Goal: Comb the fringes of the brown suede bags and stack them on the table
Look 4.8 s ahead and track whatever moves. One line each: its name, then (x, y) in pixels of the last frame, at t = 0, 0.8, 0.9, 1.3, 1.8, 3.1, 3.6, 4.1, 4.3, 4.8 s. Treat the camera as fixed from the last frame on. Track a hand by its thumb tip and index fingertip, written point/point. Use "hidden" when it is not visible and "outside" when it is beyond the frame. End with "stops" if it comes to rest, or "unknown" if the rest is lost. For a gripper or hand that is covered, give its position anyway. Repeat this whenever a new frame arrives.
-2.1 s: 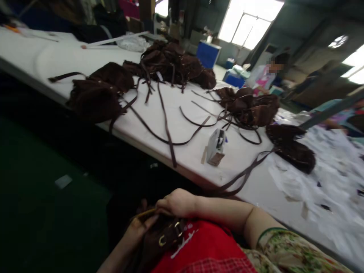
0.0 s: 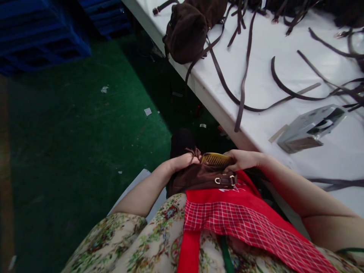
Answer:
yellow wide-tooth comb: (220, 159) (213, 136) (215, 131) (213, 156) (213, 146) (219, 141) (207, 154) (209, 145) (221, 145) (206, 155)
left hand: (202, 164)/(205, 165) (220, 165)/(222, 162) (216, 163)/(219, 161) (218, 163)/(219, 162) (219, 161)/(215, 169) (219, 170)/(218, 173) (215, 162)/(215, 166) (212, 160)/(212, 168) (214, 167)/(215, 170) (211, 164)/(213, 168)
right hand: (227, 173)/(220, 171) (210, 149)/(216, 150) (215, 144)/(218, 147) (221, 163)/(221, 162) (217, 149)/(219, 149) (219, 145)/(222, 147) (213, 159)/(218, 161) (215, 147)/(219, 148) (222, 144)/(225, 148) (212, 160)/(216, 161)

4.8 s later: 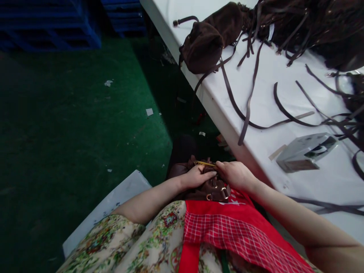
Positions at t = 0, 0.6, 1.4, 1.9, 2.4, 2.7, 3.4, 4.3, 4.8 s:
yellow wide-tooth comb: (210, 165) (211, 168) (213, 169) (222, 153) (223, 157) (215, 169) (222, 159) (226, 147) (210, 143)
brown suede fringed bag: (202, 187) (201, 189) (202, 186) (202, 185) (202, 185) (202, 187) (203, 186) (207, 182) (199, 185)
left hand: (217, 174)/(217, 178) (217, 179)/(219, 176) (213, 177)/(214, 171) (217, 176)/(216, 172) (218, 177)/(217, 174) (217, 177)/(216, 171) (218, 178)/(218, 171) (220, 196)/(221, 192) (206, 172)/(202, 184)
right hand: (216, 170)/(219, 171) (218, 174)/(220, 175) (221, 176)/(222, 179) (226, 161)/(229, 167) (228, 164)/(231, 168) (224, 174)/(227, 179) (228, 166)/(230, 172) (227, 155)/(228, 160) (208, 153)/(205, 151)

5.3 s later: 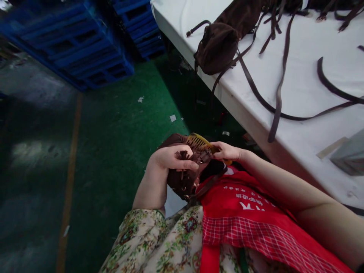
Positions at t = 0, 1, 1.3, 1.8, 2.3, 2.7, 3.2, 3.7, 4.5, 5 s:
yellow wide-tooth comb: (204, 144) (221, 133) (213, 143) (219, 143) (227, 143) (231, 136) (239, 130) (218, 153) (241, 141) (220, 155)
brown suede fringed bag: (187, 167) (209, 158) (207, 160) (207, 159) (203, 175) (210, 179) (208, 175) (207, 178) stops
left hand: (196, 171)/(189, 167) (210, 152)/(209, 142) (205, 154)/(204, 147) (199, 150)/(200, 146) (223, 134)/(227, 151) (235, 170)/(234, 167) (224, 161)/(228, 158) (225, 163)/(225, 165) (226, 158)/(225, 164) (224, 167)/(226, 164)
right hand: (211, 157)/(203, 152) (224, 147)/(218, 139) (219, 154)/(212, 144) (220, 154)/(220, 151) (227, 163)/(226, 162) (231, 153)/(234, 153) (233, 139)/(240, 143) (226, 160)/(225, 160) (246, 145)/(247, 149) (229, 163)/(230, 164)

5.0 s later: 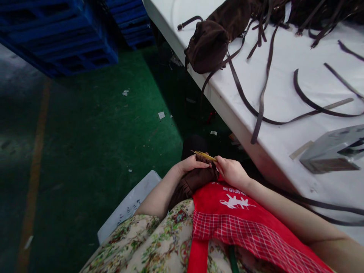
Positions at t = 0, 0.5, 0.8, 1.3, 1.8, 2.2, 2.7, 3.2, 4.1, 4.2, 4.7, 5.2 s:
yellow wide-tooth comb: (207, 156) (227, 140) (209, 159) (214, 156) (222, 152) (231, 146) (212, 158) (222, 151) (220, 146) (224, 142) (208, 159) (211, 155)
left hand: (210, 168)/(212, 165) (210, 159)/(206, 170) (214, 165)/(216, 171) (214, 168)/(217, 168) (213, 165)/(216, 170) (218, 170)/(220, 176) (214, 171)/(218, 167) (213, 168)/(216, 168) (209, 165)/(215, 170) (207, 165)/(213, 169) (208, 166)/(213, 168) (208, 166)/(213, 165)
right hand: (215, 163)/(216, 164) (231, 148)/(233, 150) (216, 167)/(216, 167) (222, 161)/(222, 163) (228, 157)/(230, 160) (233, 152)/(235, 154) (219, 165)/(221, 167) (228, 159)/(230, 162) (224, 151)/(228, 153) (227, 149)/(230, 152) (216, 164)/(219, 166) (220, 162)/(221, 166)

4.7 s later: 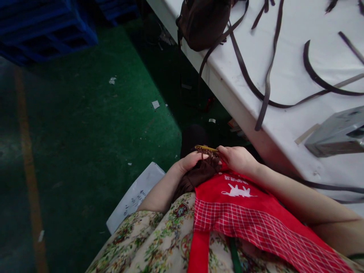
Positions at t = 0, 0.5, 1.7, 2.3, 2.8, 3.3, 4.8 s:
yellow wide-tooth comb: (210, 149) (213, 146) (212, 150) (209, 150) (216, 139) (229, 131) (214, 141)
brown suede fringed bag: (196, 175) (196, 174) (196, 175) (195, 175) (197, 174) (191, 167) (191, 165)
left hand: (211, 158)/(216, 160) (211, 158)/(216, 156) (209, 157)/(214, 157) (209, 158)/(214, 158) (212, 155)/(215, 158) (197, 147)/(202, 150) (202, 133)/(210, 134)
right hand: (219, 155)/(221, 156) (223, 153)/(225, 157) (220, 156)/(222, 159) (218, 157)/(219, 156) (221, 144)/(224, 145) (226, 141)/(225, 139) (214, 155)/(212, 154)

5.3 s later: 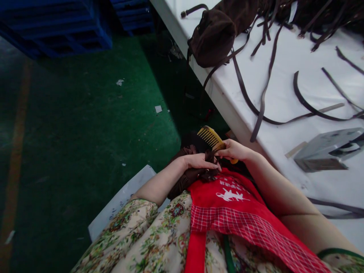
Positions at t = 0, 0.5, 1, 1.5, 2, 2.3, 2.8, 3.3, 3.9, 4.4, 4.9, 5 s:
yellow wide-tooth comb: (214, 140) (210, 155) (225, 140) (213, 157) (225, 146) (215, 158) (216, 152) (213, 140) (224, 128) (224, 129) (216, 142) (217, 146)
left hand: (218, 169)/(220, 171) (216, 161)/(215, 166) (220, 160)/(214, 170) (221, 164)/(219, 168) (218, 161)/(217, 165) (218, 163)/(219, 164) (217, 160)/(216, 168) (220, 163)/(220, 169) (216, 164)/(217, 169) (214, 161)/(216, 162) stops
right hand: (215, 155)/(215, 155) (218, 160)/(220, 161) (230, 146)/(230, 151) (222, 163)/(222, 164) (230, 153)/(230, 158) (221, 164)/(223, 165) (222, 157)/(225, 159) (214, 154)/(213, 150) (216, 140)/(217, 140) (215, 141)/(217, 144) (223, 148)/(221, 154) (224, 151)/(222, 155)

